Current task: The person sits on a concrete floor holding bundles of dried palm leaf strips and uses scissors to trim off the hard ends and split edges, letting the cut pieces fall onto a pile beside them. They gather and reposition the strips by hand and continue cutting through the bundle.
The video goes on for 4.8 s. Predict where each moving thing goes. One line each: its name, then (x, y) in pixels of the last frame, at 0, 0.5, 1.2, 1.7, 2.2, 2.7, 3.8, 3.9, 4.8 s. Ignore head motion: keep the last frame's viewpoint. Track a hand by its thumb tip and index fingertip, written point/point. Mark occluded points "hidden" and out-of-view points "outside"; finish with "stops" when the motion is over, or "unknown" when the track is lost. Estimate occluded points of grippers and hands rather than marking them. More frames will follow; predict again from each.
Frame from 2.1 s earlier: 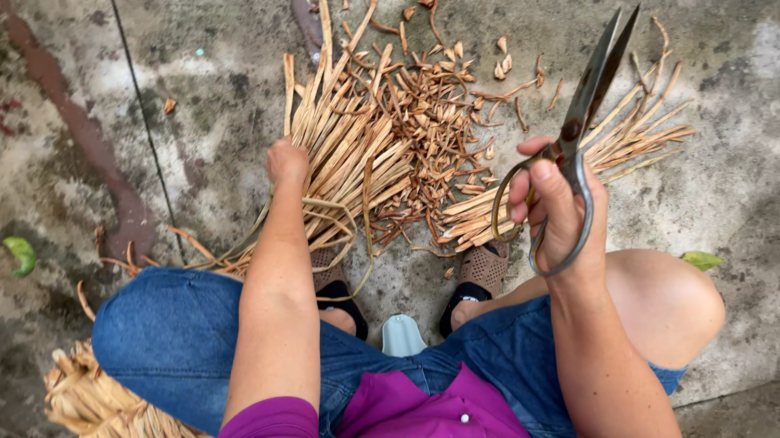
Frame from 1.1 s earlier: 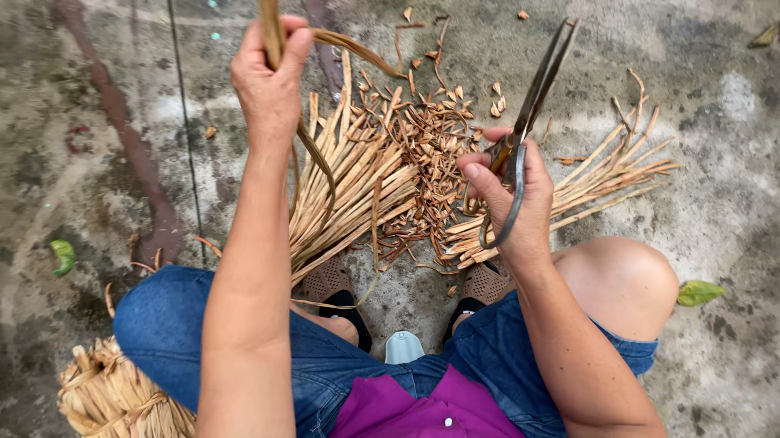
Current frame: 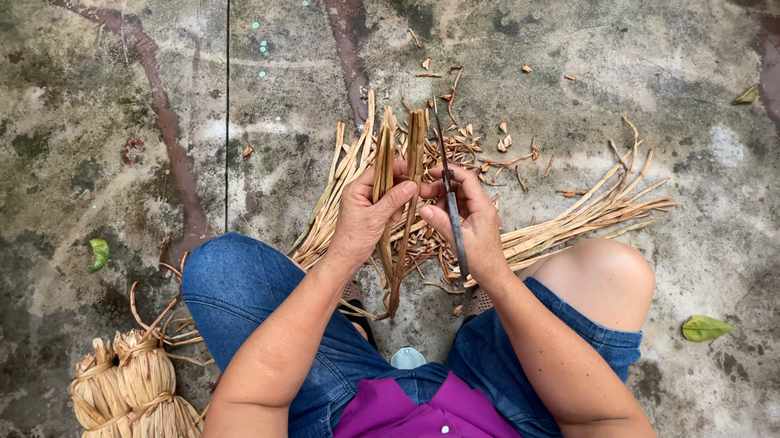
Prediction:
large metal scissors: (450, 189) (442, 193) (435, 199) (435, 199) (448, 187) (536, 166) (529, 180) (524, 179) (460, 200)
handful of dried palm leaf strips: (396, 201) (393, 202) (392, 204) (398, 208) (396, 206) (208, 128) (383, 219) (390, 200) (375, 195)
left hand: (409, 185)/(409, 170) (412, 193)/(407, 172) (402, 186)/(408, 176) (409, 190)/(413, 181) (404, 186)/(409, 184) (225, 103)/(224, 126) (415, 206)/(407, 200) (421, 181)/(415, 175) (399, 191)/(396, 179)
right hand: (422, 210)/(436, 171) (418, 214)/(429, 183) (410, 220)/(431, 175) (407, 221)/(430, 182) (424, 207)/(434, 193) (527, 162)/(506, 162) (509, 182)/(502, 180) (499, 183)/(498, 177) (435, 220)/(457, 189)

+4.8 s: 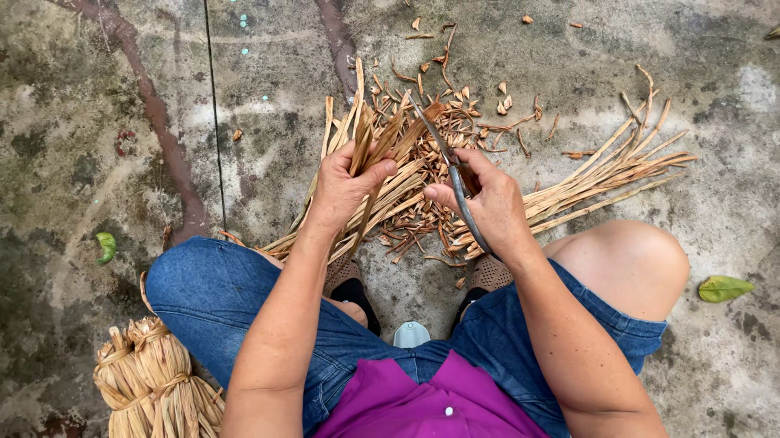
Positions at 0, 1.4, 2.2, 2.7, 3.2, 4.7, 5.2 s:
large metal scissors: (453, 170) (504, 161) (561, 112) (501, 142) (444, 180) (538, 149) (524, 145)
handful of dried palm leaf strips: (366, 170) (342, 201) (394, 171) (395, 193) (393, 188) (357, 212) (383, 170)
left hand: (390, 165)/(387, 153) (368, 193)/(357, 179) (417, 178)/(417, 166) (416, 191)/(419, 179) (407, 183)/(409, 173) (387, 201)/(372, 190) (411, 152)/(411, 149)
right hand: (427, 193)/(450, 158) (473, 175)/(482, 164) (504, 131)/(536, 98) (453, 177)/(476, 129) (413, 202)/(439, 150) (525, 156)/(510, 155) (486, 160)/(504, 138)

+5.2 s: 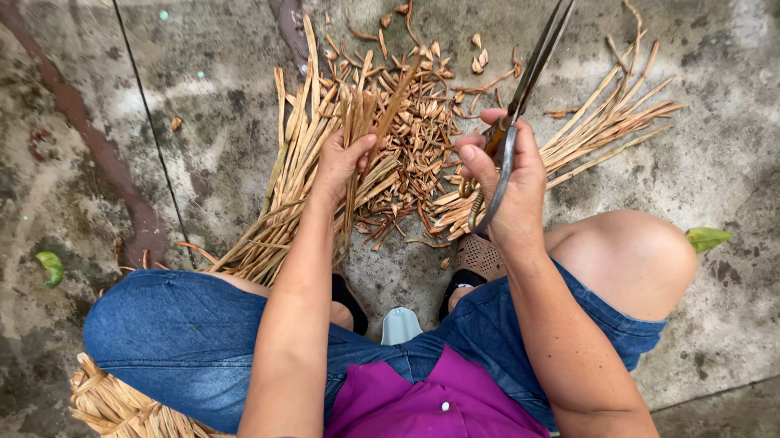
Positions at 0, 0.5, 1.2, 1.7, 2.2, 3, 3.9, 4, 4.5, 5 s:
large metal scissors: (509, 124) (516, 113) (472, 136) (415, 172) (412, 173) (405, 183) (405, 178) (404, 178) (403, 182) (405, 185)
handful of dried palm leaf strips: (353, 152) (368, 190) (371, 190) (363, 181) (361, 183) (350, 187) (354, 187) stops
left hand: (383, 130)/(382, 125) (402, 200)/(398, 166) (394, 186)/(391, 168) (379, 177)/(383, 173) (380, 180)/(377, 165) (365, 177)/(371, 169) (381, 181)/(364, 161) (374, 180)/(366, 163) (379, 183)/(372, 170) (379, 182)/(375, 167)
right hand: (468, 146)/(486, 116) (452, 144)/(489, 106) (420, 175)/(442, 126) (384, 203)/(413, 138) (384, 204)/(404, 146) (373, 224)/(403, 153) (375, 214)/(406, 153) (375, 212)/(407, 152) (371, 221)/(404, 153) (376, 213)/(398, 165)

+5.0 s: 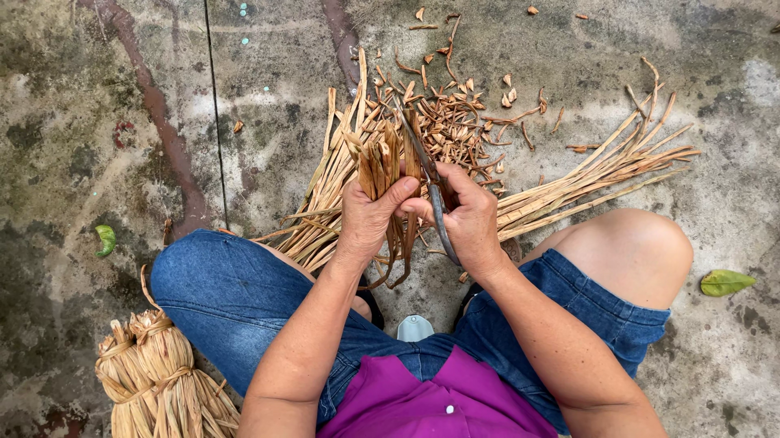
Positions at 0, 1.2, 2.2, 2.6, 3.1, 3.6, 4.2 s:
large metal scissors: (433, 185) (514, 152) (466, 157) (452, 166) (464, 161) (508, 146) (514, 153)
handful of dried palm leaf strips: (388, 185) (341, 197) (376, 154) (390, 170) (383, 164) (266, 131) (340, 220)
left hand: (409, 183)/(406, 170) (379, 179)/(364, 175) (401, 155)/(405, 141) (417, 175)/(414, 163) (403, 169)/(399, 160) (323, 98)/(316, 94) (369, 209)/(354, 203)
right hand: (404, 207)/(428, 167) (496, 157)/(488, 154) (438, 178)/(451, 145) (422, 190)/(447, 145) (436, 176)/(448, 153) (494, 149)/(487, 139) (502, 156)/(493, 150)

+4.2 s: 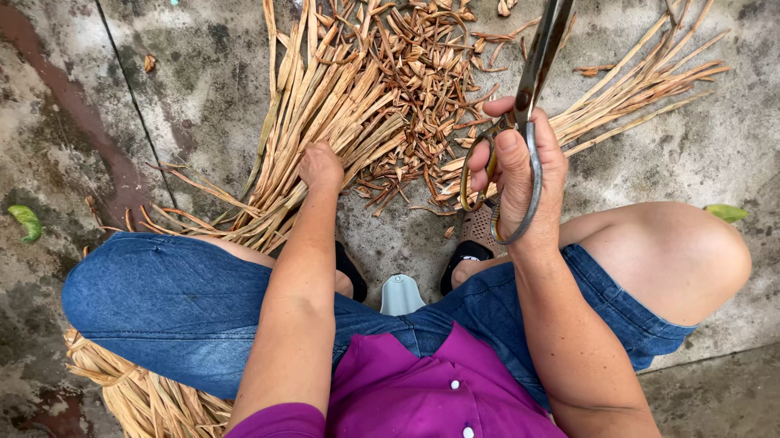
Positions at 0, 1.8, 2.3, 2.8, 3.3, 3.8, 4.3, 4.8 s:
large metal scissors: (520, 119) (439, 148) (451, 177) (447, 172) (413, 171) (419, 168) (413, 175) (420, 152)
handful of dried palm leaf strips: (311, 170) (296, 135) (304, 145) (312, 154) (320, 164) (331, 159) (349, 166) (356, 155)
left hand: (342, 155)/(325, 148) (321, 119)/(310, 112) unknown
right hand: (506, 129)/(492, 109) (401, 178)/(420, 115) (408, 185)/(431, 144) (407, 190)/(425, 138) (381, 214)/(403, 139) (385, 207)/(403, 138) (377, 208)/(407, 138) (390, 188)/(406, 149)

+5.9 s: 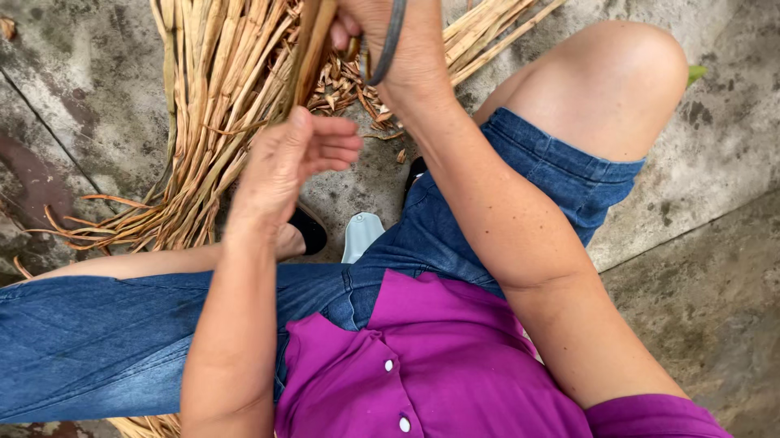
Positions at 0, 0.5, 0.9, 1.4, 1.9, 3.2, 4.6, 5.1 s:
large metal scissors: (380, 30) (402, 53) outside (381, 19) (380, 20) outside (380, 12) (375, 15)
handful of dried palm leaf strips: (307, 55) (259, 46) (194, 63) (118, 82) (186, 51) (219, 55) (215, 48) (211, 50)
left hand: (300, 101)/(344, 114) outside unknown
right hand: outside (352, 22)/(334, 8) outside (361, 54)/(354, 3) (357, 59)/(359, 9) (369, 39)/outside (356, 56)/(364, 15) (354, 60)/(365, 22)

